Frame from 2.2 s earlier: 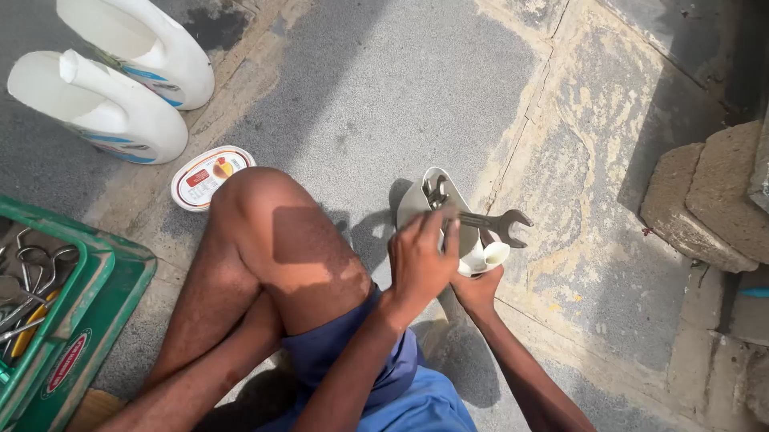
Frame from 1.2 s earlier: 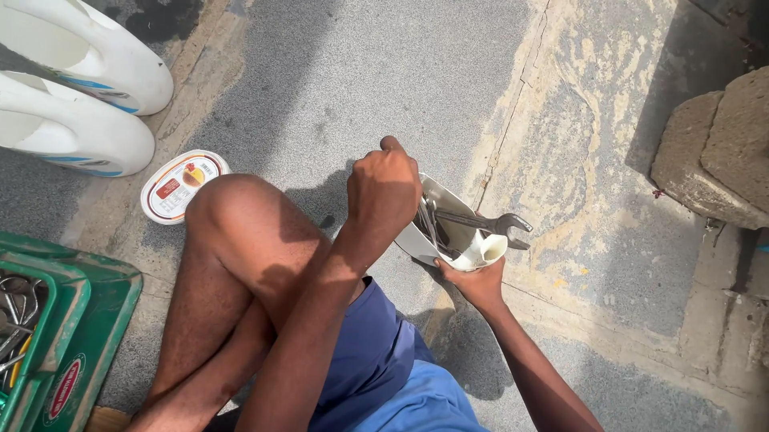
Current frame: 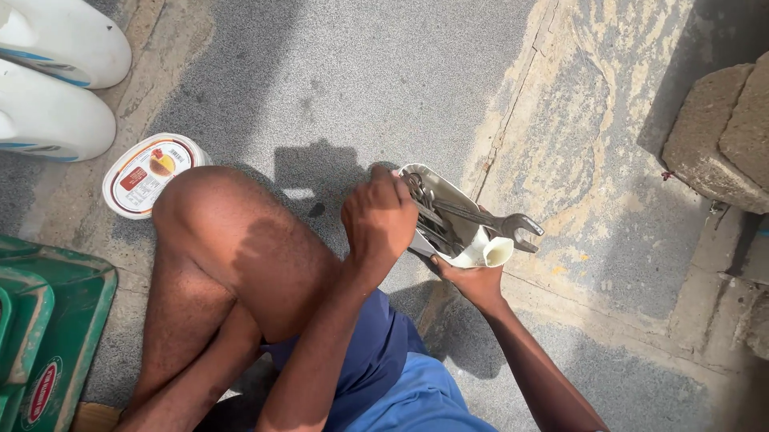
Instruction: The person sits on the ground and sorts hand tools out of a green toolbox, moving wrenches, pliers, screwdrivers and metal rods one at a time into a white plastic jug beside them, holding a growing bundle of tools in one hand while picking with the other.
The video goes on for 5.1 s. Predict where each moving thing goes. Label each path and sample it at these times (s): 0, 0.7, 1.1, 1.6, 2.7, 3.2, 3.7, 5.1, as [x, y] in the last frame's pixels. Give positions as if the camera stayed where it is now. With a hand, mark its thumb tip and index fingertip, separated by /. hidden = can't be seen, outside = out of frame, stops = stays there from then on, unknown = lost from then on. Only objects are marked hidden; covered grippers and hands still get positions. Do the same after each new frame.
white cut-open plastic jug of wrenches: [447, 223] [451, 223] [464, 217] [451, 243] hidden hidden hidden hidden
left hand: [397, 176]/[390, 186] [419, 170]/[409, 170] [371, 205]/[373, 185] outside [174, 403]/[164, 387] [152, 394]/[135, 373] [133, 401]/[117, 380] outside
right hand: [436, 261]/[454, 238] [449, 260]/[463, 234] [469, 260]/[488, 225] [373, 257]/[380, 231] outside outside outside [7, 388]/[3, 384]

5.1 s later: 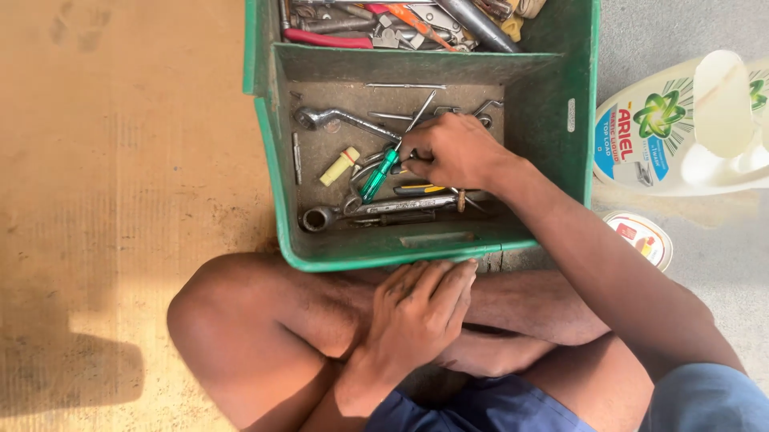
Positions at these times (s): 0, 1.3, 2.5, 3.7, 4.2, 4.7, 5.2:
bundle of steel ring spanners: [375, 130] [292, 53] [320, 78] [185, 124] [242, 155] [260, 154] [286, 145]
dark steel ring spanner: [396, 205] [396, 205] [396, 205] [396, 205] [417, 208] [426, 190] [564, 86]
left hand: [466, 283]/[470, 263] [324, 56]/[361, 105] [305, 70]/[353, 86] [181, 100]/[177, 50] [283, 142]/[254, 122] [296, 131]/[280, 125] [284, 102]/[289, 63]
right hand: [416, 171]/[413, 165] [460, 65]/[453, 68] outside [454, 114]/[454, 93] [457, 208]/[442, 192] [460, 202]/[448, 180] [562, 71]/[573, 57]

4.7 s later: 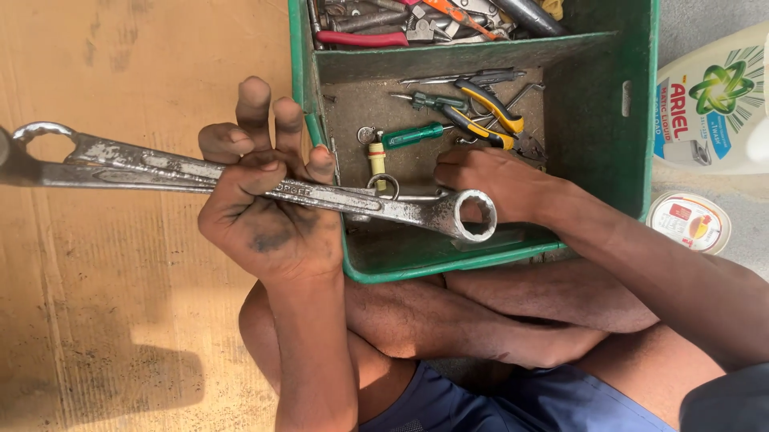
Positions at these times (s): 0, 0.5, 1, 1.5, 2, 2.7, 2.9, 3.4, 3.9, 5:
bundle of steel ring spanners: [246, 184] [266, 192] [317, 181] [240, 211] [221, 225] [152, 206] [148, 197] [172, 204] [182, 206] outside
dark steel ring spanner: [427, 202] [635, 283] outside hidden outside hidden hidden hidden hidden hidden
left hand: [273, 166]/[254, 164] [252, 145]/[255, 101] [254, 145]/[296, 112] [262, 164]/[232, 102] [151, 183]/[243, 200] [242, 221]/[306, 231] [155, 339]/[262, 192] [248, 205]/[259, 164] [269, 170]/[305, 200] [522, 240]/[515, 189]
right hand: [465, 209]/[451, 187] [563, 78]/[576, 62] [552, 42]/[519, 57] [414, 239]/[395, 193] [476, 205]/[422, 168] [434, 160]/[393, 155] [429, 158]/[395, 161] [430, 162]/[414, 164] [427, 180]/[423, 169] outside

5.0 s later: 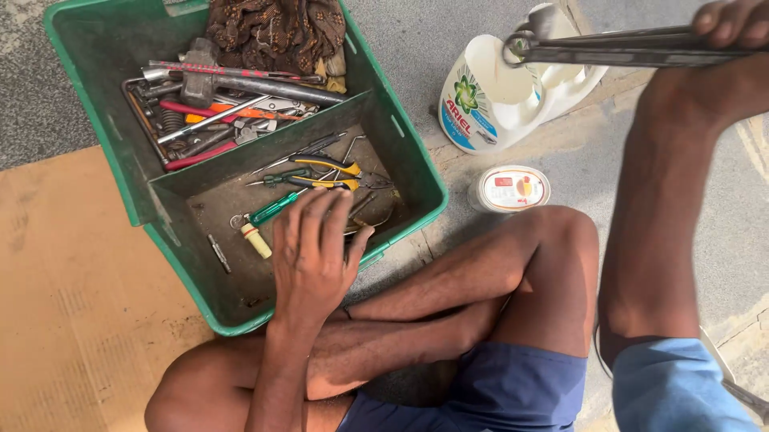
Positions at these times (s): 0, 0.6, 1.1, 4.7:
bundle of steel ring spanners: [661, 48] [603, 68] [458, 156] [340, 171]
left hand: [370, 228]/[338, 190] [379, 258]/[361, 214] [372, 228]/[299, 141] [298, 107]/[301, 130]
right hand: outside/[739, 47] [713, 19]/[658, 57] [473, 29]/[481, 82] [404, 153]/[402, 120]

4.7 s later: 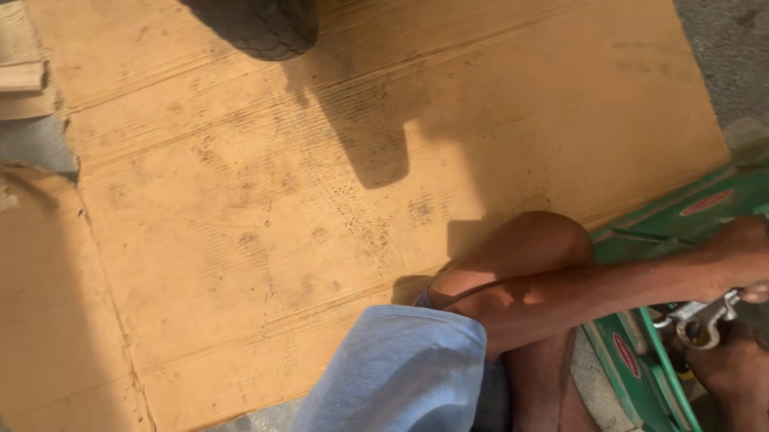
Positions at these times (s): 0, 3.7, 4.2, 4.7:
bundle of steel ring spanners: [715, 312] [702, 183] [670, 165] [665, 151]
left hand: outside/[764, 274] [718, 177]/[696, 212] [694, 148]/[667, 181] [694, 137]/[663, 173]

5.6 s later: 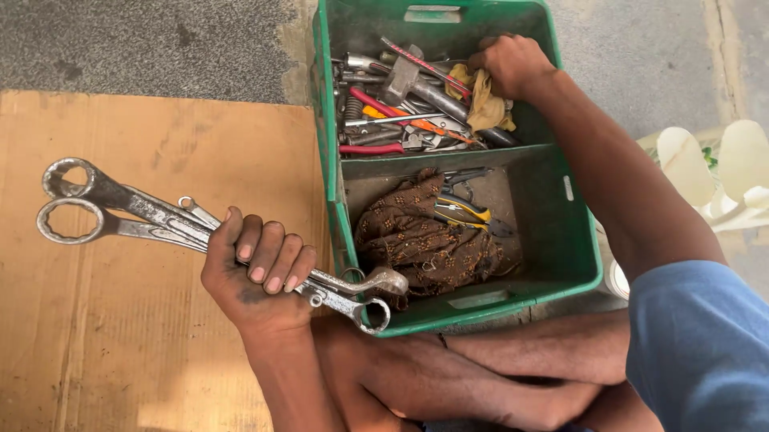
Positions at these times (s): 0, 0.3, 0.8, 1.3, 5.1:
yellow and beige rags: [483, 98] [595, 37] [458, 231] stops
steel-handled hammer: [435, 96] [435, 96] [428, 95] [433, 85] [426, 137]
red hacksaw blade: [425, 66] [425, 66] [425, 66] [425, 66] [429, 108]
right hand: [493, 81]/[469, 65] [630, 42]/[644, 16] [433, 111]/[447, 68] [436, 112]/[453, 83] [433, 148]/[424, 130]

